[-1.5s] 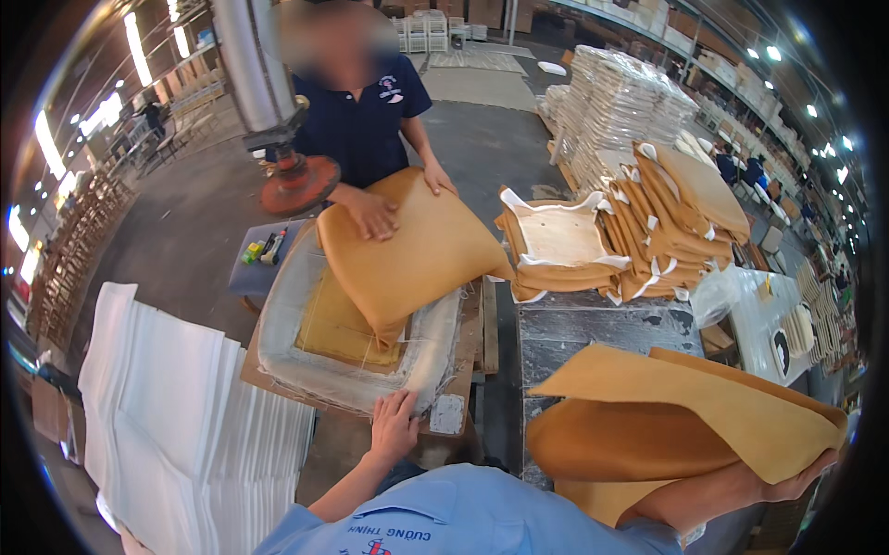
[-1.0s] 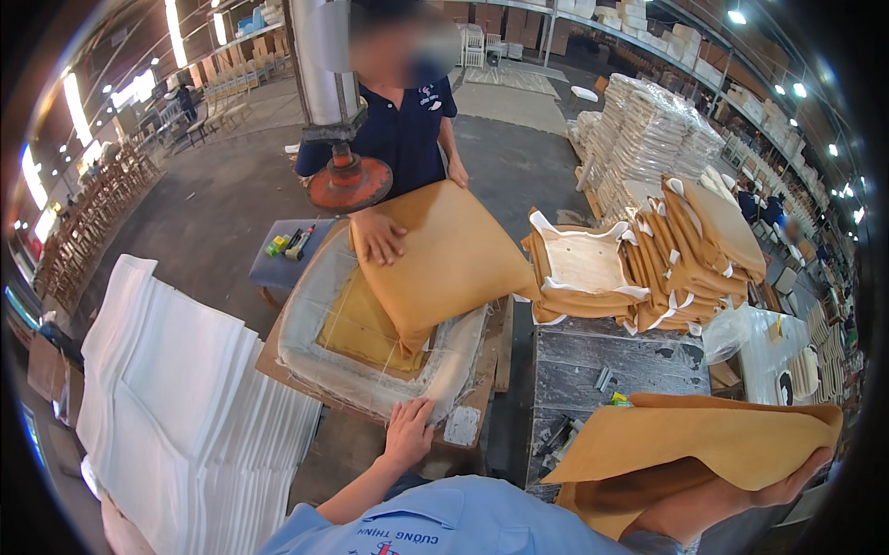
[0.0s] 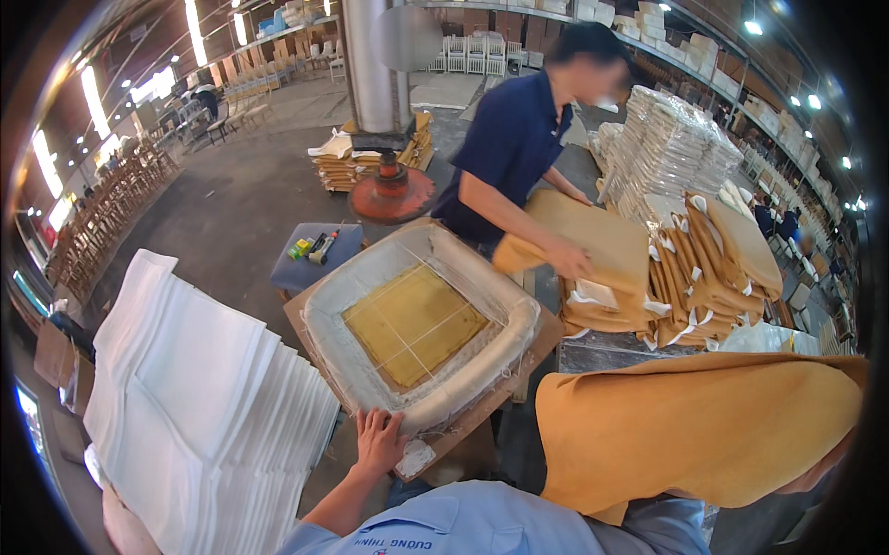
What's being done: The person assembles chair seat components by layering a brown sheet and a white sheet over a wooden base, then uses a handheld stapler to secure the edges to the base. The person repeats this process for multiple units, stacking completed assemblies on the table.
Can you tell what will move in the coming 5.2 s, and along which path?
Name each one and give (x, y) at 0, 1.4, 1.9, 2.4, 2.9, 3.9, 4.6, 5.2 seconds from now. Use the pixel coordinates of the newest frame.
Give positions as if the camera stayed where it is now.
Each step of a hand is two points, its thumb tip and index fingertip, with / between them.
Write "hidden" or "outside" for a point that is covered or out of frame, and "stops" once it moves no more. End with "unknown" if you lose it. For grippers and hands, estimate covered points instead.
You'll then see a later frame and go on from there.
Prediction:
brown leatherette sheet: (694, 427) (420, 401) (420, 222) (424, 272) (409, 318) (418, 339) (394, 326) (362, 317)
square seat mold on swivel board: (417, 326) (363, 292) stops
left hand: (407, 437)/(404, 412) (294, 349)/(323, 345) (294, 163)/(312, 165) (318, 255)/(325, 254) (300, 325)/(305, 328) (304, 358)/(298, 351) (408, 419)/(415, 390) (228, 476)/(191, 455)
right hand: (826, 431)/(827, 390) (730, 390)/(722, 368) (585, 157)/(577, 157) (552, 273)/(547, 279) (531, 345)/(527, 353) (528, 399)/(526, 406) (434, 416)/(440, 407) (429, 407)/(438, 397)

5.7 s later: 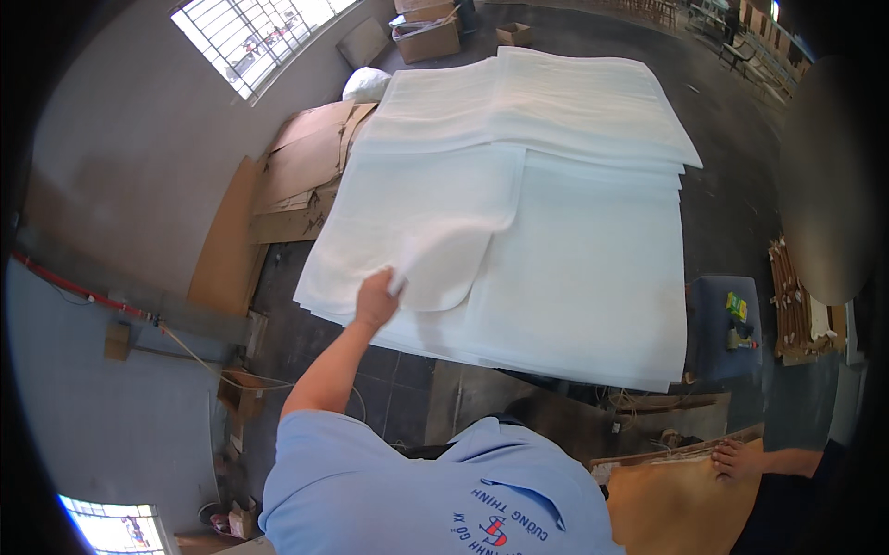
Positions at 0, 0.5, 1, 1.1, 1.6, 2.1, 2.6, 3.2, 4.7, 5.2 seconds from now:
wooden seat base with white foam sheet: (414, 229) (415, 226) (430, 186) (383, 199) (447, 145) (635, 258) (716, 465) outside outside outside
left hand: (407, 294)/(409, 267) (424, 298)/(441, 268) (406, 228)/(420, 198) (404, 195)/(419, 166) (358, 27)/(354, 6) (646, 57)/(642, 1) unknown
right hand: outside outside outside outside outside (738, 422)/(716, 380) (636, 548)/(661, 512) outside outside outside

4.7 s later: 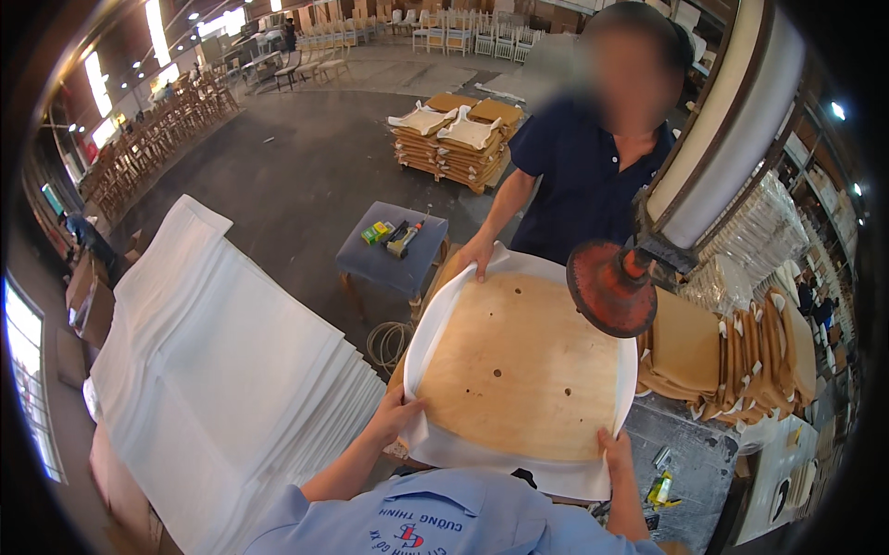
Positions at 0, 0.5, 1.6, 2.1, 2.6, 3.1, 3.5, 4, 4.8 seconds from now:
brown leatherette sheet: (400, 372) (400, 372) hidden hidden hidden hidden hidden hidden (491, 458)
left hand: (427, 401)/(425, 385) (420, 400)/(413, 386) (427, 400)/(409, 382) (417, 394)/(404, 373) (417, 392)/(402, 372) (387, 370)/(391, 369) (395, 377)/(398, 384) (402, 380)/(397, 395) (403, 373)/(399, 392)
right hand: (598, 427)/(602, 419) (585, 430)/(599, 421) (592, 435)/(608, 443) (586, 431)/(604, 437) (584, 434)/(602, 440) (607, 447)/(598, 450) (598, 447)/(591, 452) stops

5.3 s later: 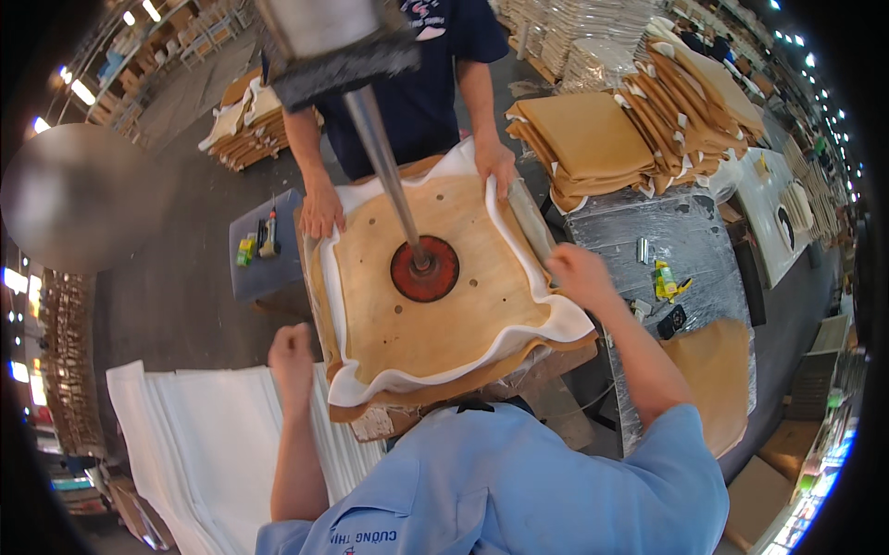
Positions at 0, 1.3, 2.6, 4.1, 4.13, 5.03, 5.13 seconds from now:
brown leatherette sheet: (451, 388) (451, 388) (492, 354) (413, 396) (411, 392) (459, 374) (460, 371)
left hand: (308, 325)/(311, 334) (423, 364)/(426, 350) (556, 300)/(567, 331) (360, 383)/(371, 399) (360, 382)/(371, 398) (403, 380)/(413, 403) (396, 384)/(408, 404)
right hand: (544, 269)/(549, 265) (580, 291)/(580, 272) (575, 296)/(581, 317) (360, 388)/(367, 414) (360, 388)/(367, 413) (483, 354)/(481, 382) (479, 362)/(480, 389)

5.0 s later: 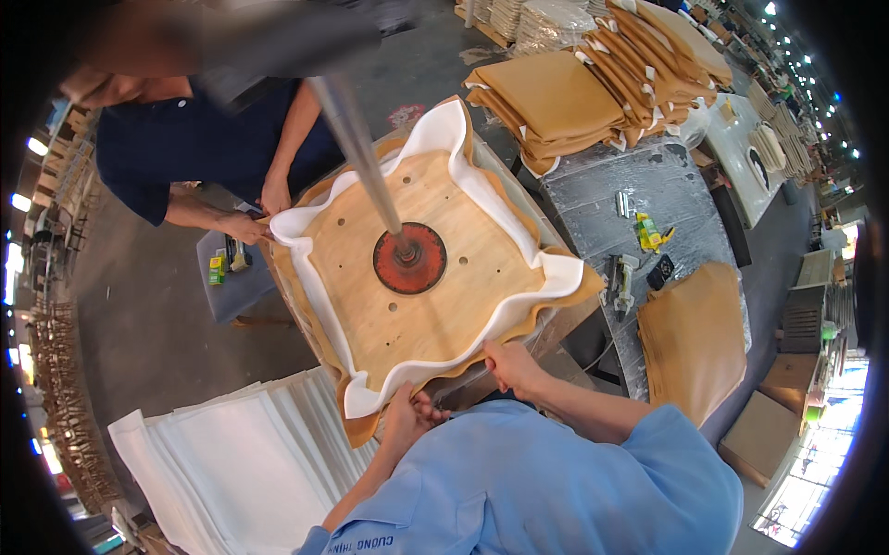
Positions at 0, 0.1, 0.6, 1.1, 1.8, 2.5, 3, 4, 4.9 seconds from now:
brown leatherette sheet: (465, 366) (462, 369) (481, 352) (467, 338) stops
pneumatic staple gun: (624, 280) (624, 280) (624, 280) (624, 280) (619, 274) (626, 255) (607, 250) (633, 242) (645, 309)
strip of staples: (624, 204) (624, 204) (624, 204) (624, 204) (624, 204) (624, 204) (621, 203) (663, 241) hidden
left hand: (406, 379)/(421, 401) (400, 384)/(417, 403) (417, 367)/(443, 385) (467, 382)/(457, 357) (617, 287)/(612, 289) (646, 268)/(639, 258) (615, 251)/(609, 250) (647, 273)/(635, 249) (653, 374)/(647, 349)
right hand: (483, 338)/(486, 366) (480, 347)/(486, 374) (529, 294)/(530, 319) (600, 297)/(596, 307) (619, 276)/(629, 273) (633, 245)/(619, 246) (608, 212)/(612, 214) (656, 253)/(656, 244) (671, 278)/(645, 288)

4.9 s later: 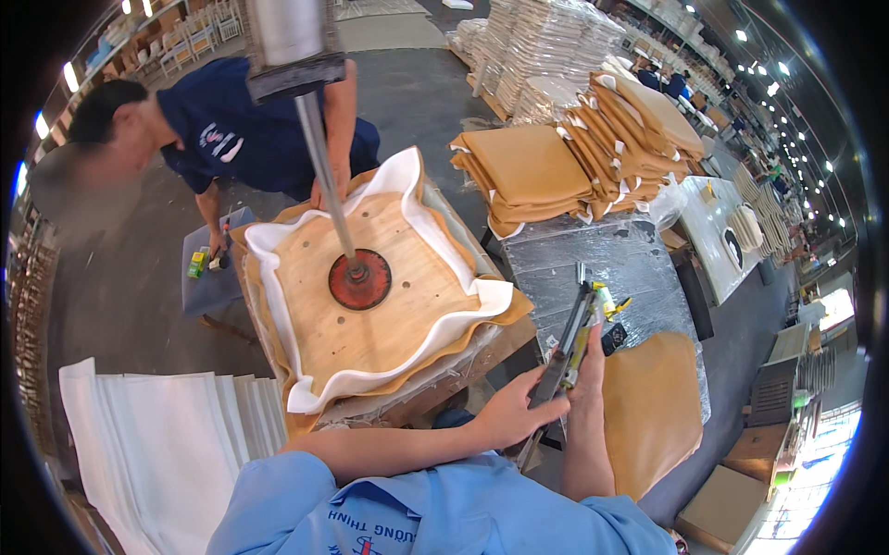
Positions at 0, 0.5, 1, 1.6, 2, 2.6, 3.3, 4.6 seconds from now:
brown leatherette sheet: (410, 372) (410, 372) (410, 372) (410, 372) (454, 350) (459, 339) (425, 380) (432, 371)
pneumatic staple gun: (567, 347) (575, 330) (600, 302) (574, 327) (595, 345) (508, 353) (463, 324) (461, 314)
left hand: (565, 401)/(563, 381) (557, 397)/(548, 352) (566, 368)/(554, 325) (567, 341)/(555, 332) (462, 362)/(451, 339) (439, 329)/(434, 326) (441, 326)/(437, 323) (386, 385)/(380, 386)
right hand: (599, 322)/(572, 331) (607, 304)/(579, 312) (628, 284)/(600, 284) (578, 330)/(563, 326) (576, 358)/(601, 335) (493, 368)/(499, 356) (458, 338)/(463, 335) (449, 328)/(462, 322)

